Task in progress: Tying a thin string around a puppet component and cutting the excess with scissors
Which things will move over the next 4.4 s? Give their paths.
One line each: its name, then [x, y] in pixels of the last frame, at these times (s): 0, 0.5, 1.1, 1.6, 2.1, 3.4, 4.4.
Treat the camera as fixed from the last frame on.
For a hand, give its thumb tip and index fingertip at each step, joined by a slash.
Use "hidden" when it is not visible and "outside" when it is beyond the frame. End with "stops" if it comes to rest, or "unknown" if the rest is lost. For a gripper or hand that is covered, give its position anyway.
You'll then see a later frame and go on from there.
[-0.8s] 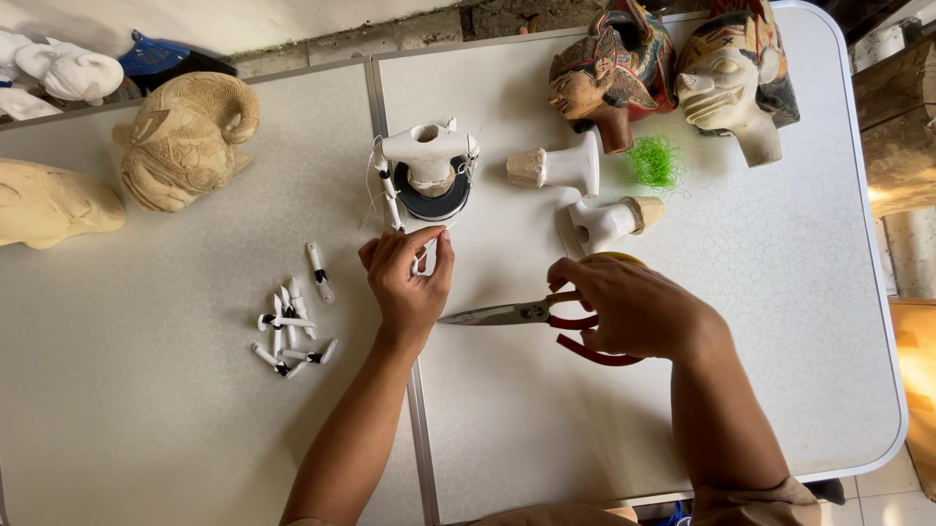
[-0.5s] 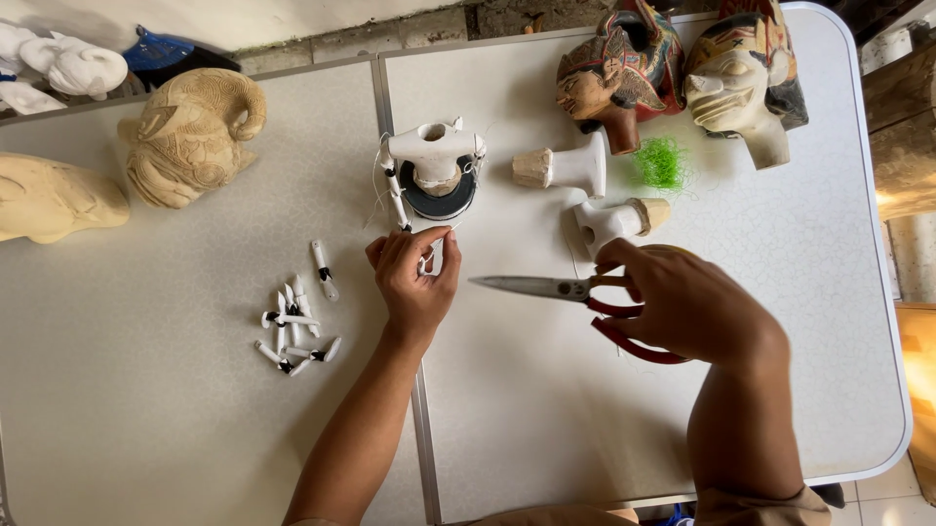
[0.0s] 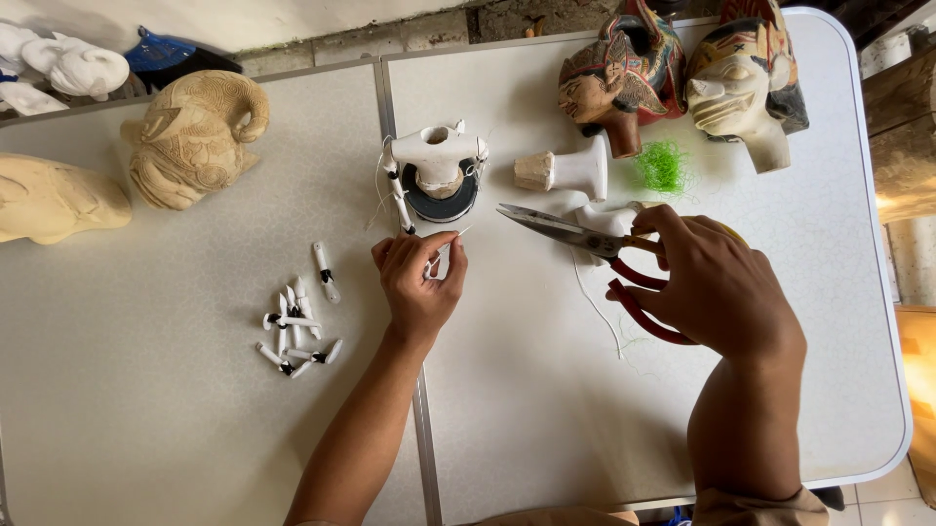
scissors with red and yellow handles: [603, 245] [588, 240] [576, 225] [555, 223] [545, 224] [536, 227] [528, 230]
right hand: [613, 291]/[645, 235] [603, 276]/[623, 228] [580, 249]/[598, 196] [562, 238]/[573, 195] [555, 235]/[564, 201] [548, 232]/[554, 206] [537, 240]/[547, 207]

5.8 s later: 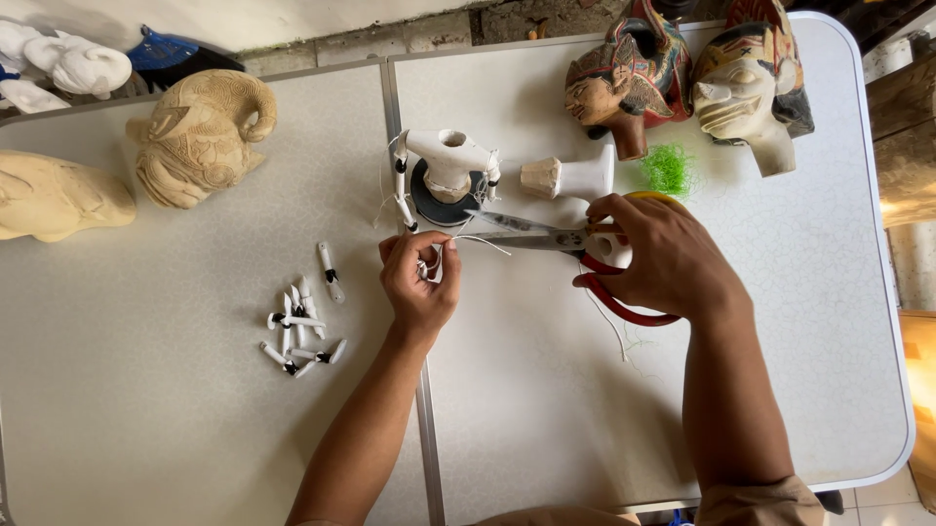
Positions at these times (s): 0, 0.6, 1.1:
scissors with red and yellow handles: [570, 241] [595, 278] [582, 276]
right hand: [581, 276]/[588, 222] [605, 315]/[612, 294] [590, 302]/[602, 304]

